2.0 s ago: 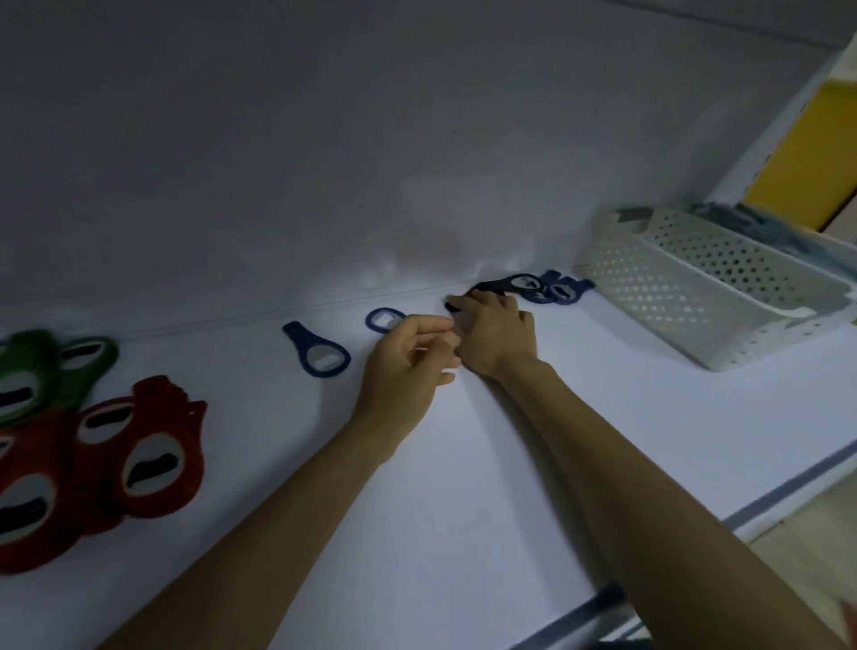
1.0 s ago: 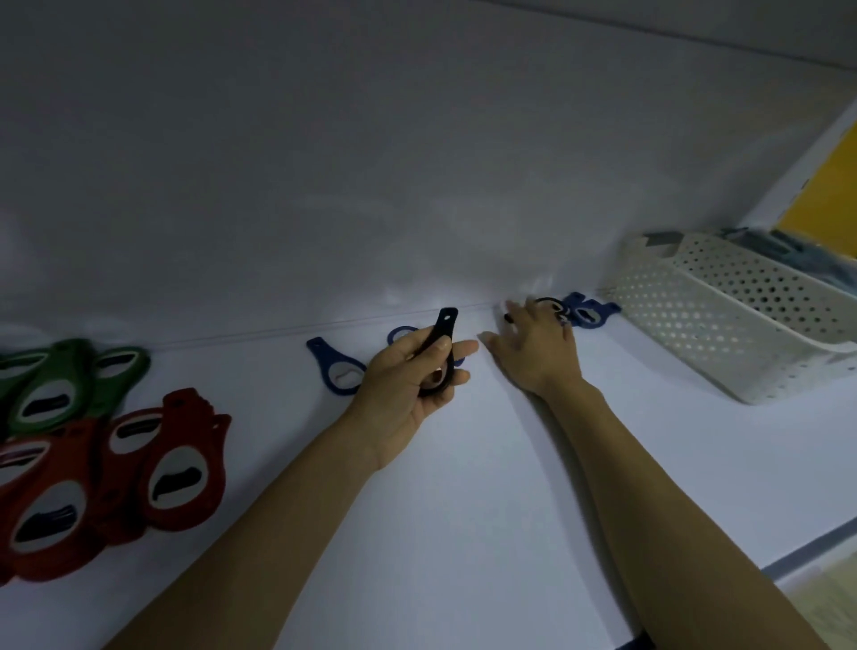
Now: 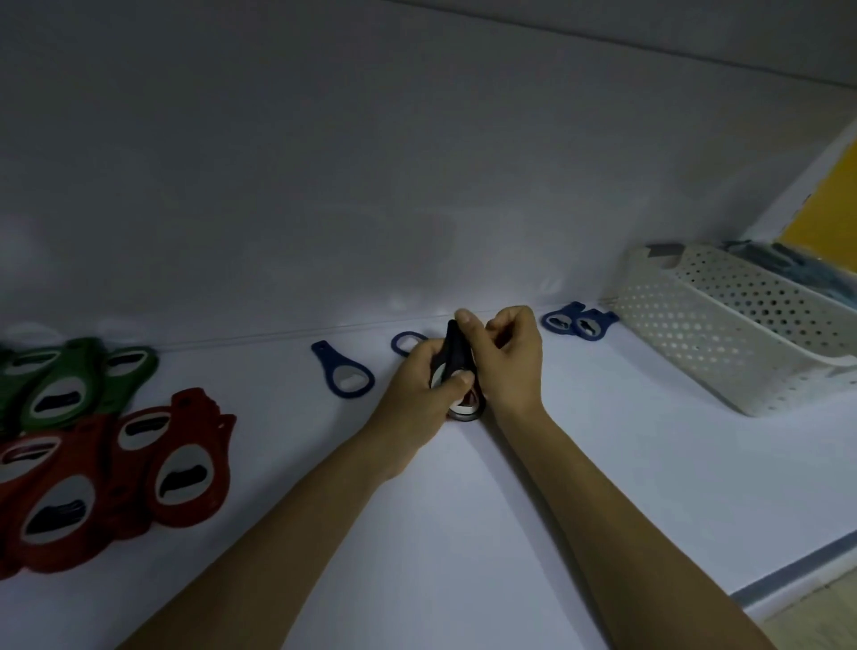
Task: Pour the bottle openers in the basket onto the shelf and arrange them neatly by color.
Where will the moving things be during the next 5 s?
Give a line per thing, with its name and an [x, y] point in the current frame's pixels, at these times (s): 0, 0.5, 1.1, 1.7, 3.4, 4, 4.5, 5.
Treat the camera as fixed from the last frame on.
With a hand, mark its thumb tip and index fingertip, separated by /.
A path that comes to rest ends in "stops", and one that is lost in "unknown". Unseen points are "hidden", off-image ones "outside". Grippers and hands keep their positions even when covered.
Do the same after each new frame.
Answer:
black bottle opener: [447, 365] [429, 363] [58, 636] outside outside outside outside outside
black bottle opener: [462, 382] [444, 388] hidden hidden hidden hidden hidden hidden
left hand: [467, 368]/[470, 343] [445, 368]/[432, 355] outside outside outside unknown
right hand: [464, 308]/[487, 331] [458, 300]/[441, 337] outside/[22, 618] outside outside outside [286, 523]/[314, 496] [352, 398]/[362, 373]

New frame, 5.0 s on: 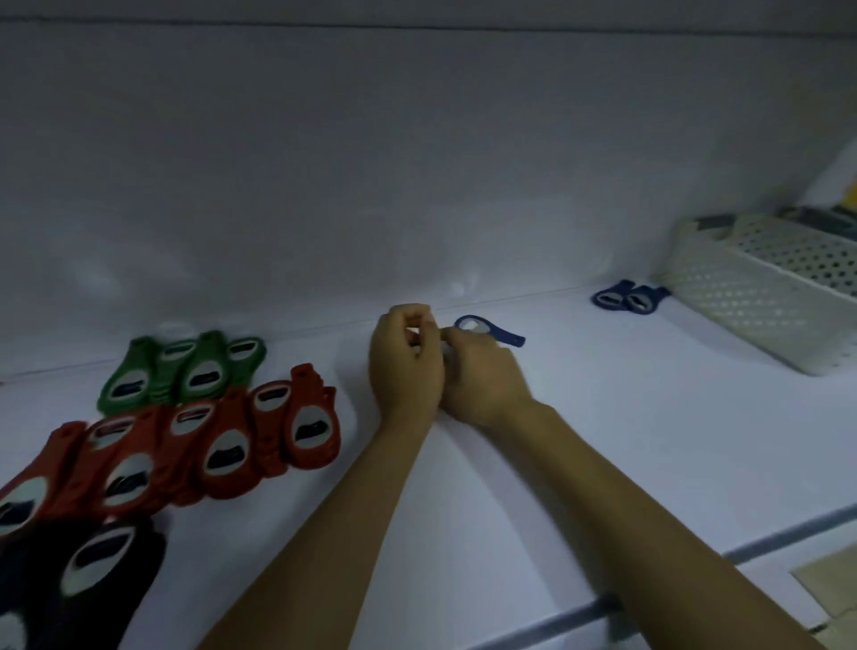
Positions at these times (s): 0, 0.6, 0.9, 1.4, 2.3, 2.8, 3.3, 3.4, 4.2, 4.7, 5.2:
blue bottle opener: hidden [454, 303] [423, 316] [439, 324] [469, 342] [460, 329] [456, 331] [455, 330] [435, 329] stops
blue bottle opener: [486, 330] [483, 326] [481, 324] [483, 333] [457, 334] [455, 330] [465, 333] [461, 332] stops
bunch of blue bottle openers: [629, 298] [629, 298] [629, 298] [629, 298] [629, 298] [639, 295] [611, 295] [599, 297] [496, 328] [496, 343] [507, 341]
left hand: [425, 321]/[434, 313] [453, 310]/[426, 297] [441, 311]/[436, 305] [440, 331]/[443, 312] [472, 330]/[475, 314] [465, 325]/[469, 297] [451, 306]/[475, 307] [445, 308]/[472, 307] [450, 327]/[439, 292] [456, 328]/[455, 306] [450, 323]/[457, 309]
right hand: [430, 370]/[435, 350] [484, 306]/[467, 322] [446, 328]/[438, 349] [500, 340]/[502, 322] [491, 314]/[489, 301] [547, 296]/[583, 293] [576, 305]/[594, 294] [566, 308]/[585, 297] [460, 351]/[489, 319] [502, 343]/[513, 326] [559, 328]/[555, 343]

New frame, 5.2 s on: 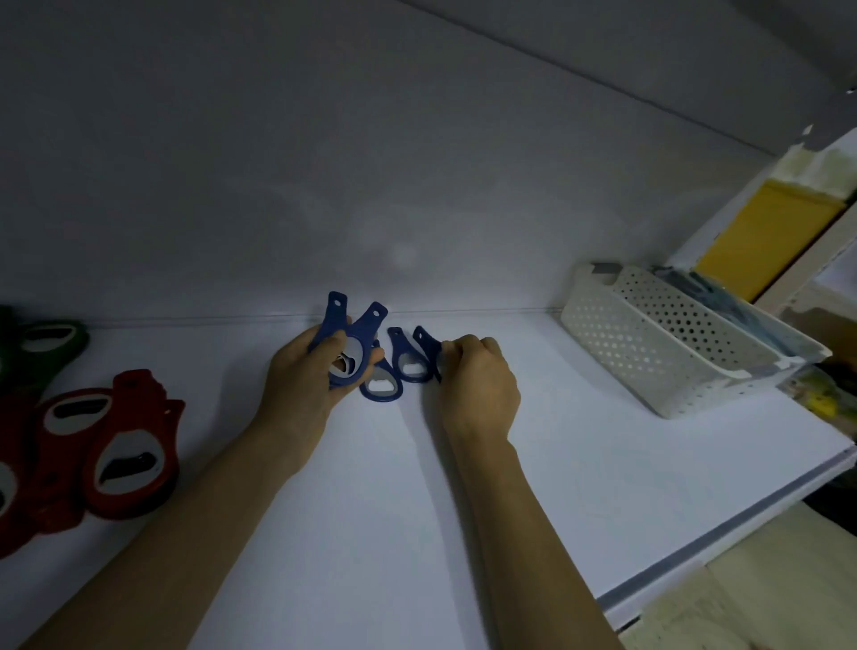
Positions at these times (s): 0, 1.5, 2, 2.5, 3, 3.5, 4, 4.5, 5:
blue bottle opener: [332, 336] [345, 331] [314, 321] [318, 325] [303, 332] [306, 331] [358, 336] [410, 350] [415, 353]
blue bottle opener: [355, 347] [373, 330] [342, 336] [332, 336] [322, 336] [326, 338] [364, 339] [410, 350] [415, 353]
bunch of blue bottle openers: [407, 360] [377, 378] [383, 349] [347, 339] [333, 350] [333, 352] [365, 342] [407, 351] [412, 354]
left hand: [346, 335]/[357, 319] [371, 344]/[372, 315] [333, 316]/[340, 305] [344, 312]/[350, 311] [343, 335]/[334, 309] [337, 321]/[339, 316] [391, 352]/[370, 334] [405, 386]/[411, 358] [402, 398]/[399, 355]
right hand: [462, 352]/[456, 367] [392, 338]/[390, 367] [366, 370]/[389, 391] [368, 353]/[358, 353] [412, 366]/[397, 360] [416, 337]/[418, 353] [379, 327]/[390, 313] [363, 336]/[370, 330] [380, 339]/[375, 350]

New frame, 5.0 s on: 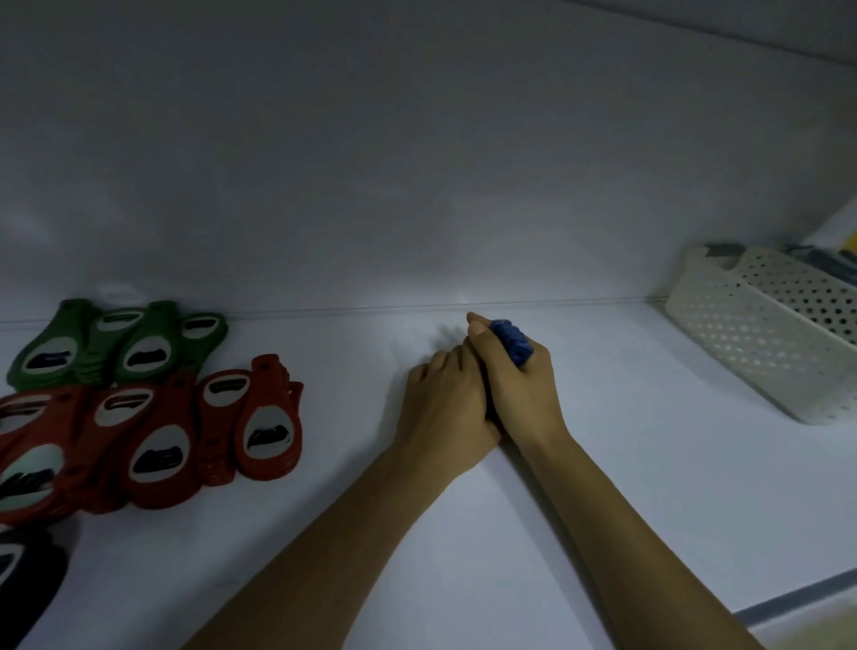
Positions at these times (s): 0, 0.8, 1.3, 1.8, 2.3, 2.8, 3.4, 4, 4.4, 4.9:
blue bottle opener: [509, 343] [516, 451] outside outside outside outside [150, 639] [137, 637] [140, 630] [123, 640]
blue bottle opener: [509, 343] [516, 451] outside outside outside outside [150, 639] [137, 637] [140, 630] [123, 640]
bunch of blue bottle openers: [509, 343] [516, 451] outside outside outside outside [150, 639] [137, 637] [140, 630] [123, 640]
left hand: [495, 388]/[491, 346] [503, 487]/[482, 412] outside/[187, 640] outside outside outside outside/[119, 594] [168, 648]/[72, 572] [194, 648]/[102, 578] [254, 621]/[147, 476]
right hand: [474, 329]/[471, 339] [478, 393]/[499, 447] [176, 557]/[149, 548] [119, 619]/[104, 555] [178, 613]/[104, 605] [212, 580]/[206, 577] [141, 555]/[135, 556] [106, 548]/[118, 546] [109, 542]/[129, 546] [276, 489]/[224, 401]

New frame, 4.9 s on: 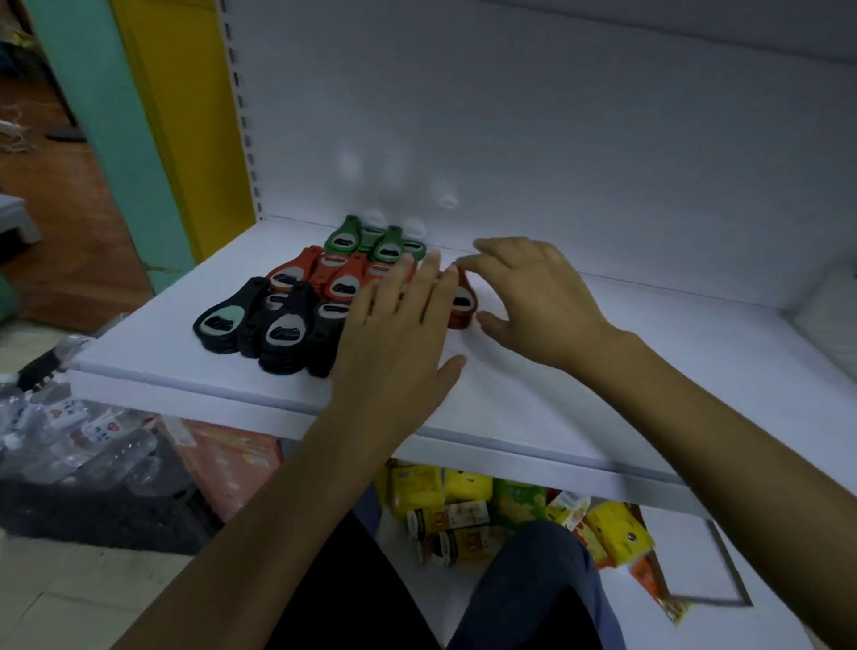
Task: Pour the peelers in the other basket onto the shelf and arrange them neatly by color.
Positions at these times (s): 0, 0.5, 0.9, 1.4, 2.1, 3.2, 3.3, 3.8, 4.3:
left hand: [467, 352]/[444, 264] [684, 410]/[725, 323] [815, 437]/[854, 360] outside outside outside outside outside outside
right hand: [476, 311]/[461, 258] [742, 436]/[805, 357] outside outside outside outside outside outside outside

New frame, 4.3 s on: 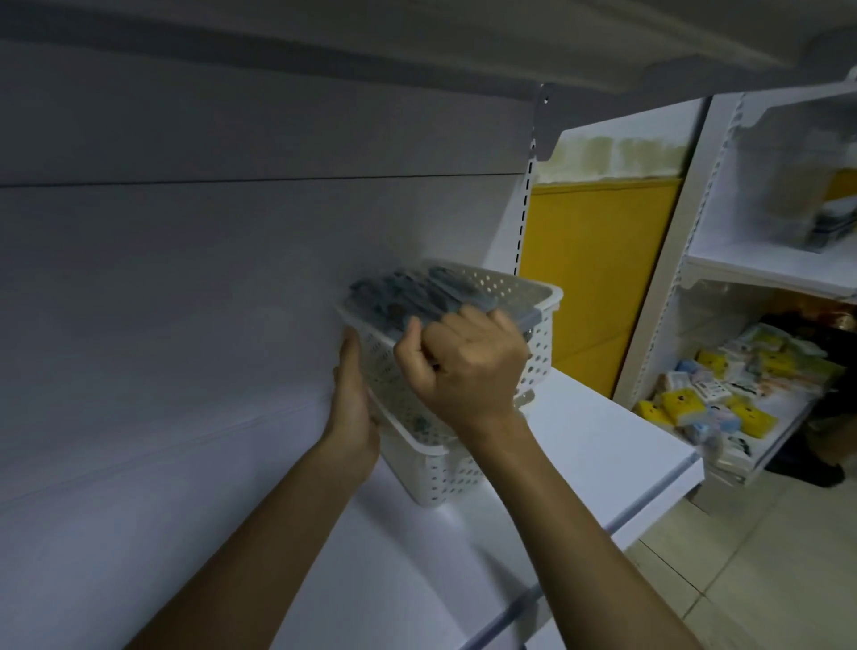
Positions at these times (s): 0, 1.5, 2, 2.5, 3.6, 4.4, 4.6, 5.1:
white perforated basket: [435, 453] [437, 443] [294, 425] [255, 417] [526, 391] [535, 372] stops
white perforated basket: [449, 342] [419, 388] [267, 444] [227, 444] [530, 356] [540, 343] stops
pile of wrapped peelers: [422, 300] [396, 370] [328, 456] [253, 552] [254, 485] [254, 485] [259, 503] [264, 472]
left hand: [356, 325]/[405, 333] [357, 385]/[341, 379] unknown
right hand: [424, 312]/[436, 357] [457, 382]/[513, 379] [249, 558]/[265, 429] [232, 550]/[224, 436] [600, 370]/[604, 388] [458, 422]/[478, 396] [321, 431]/[340, 398] [276, 450]/[309, 406]

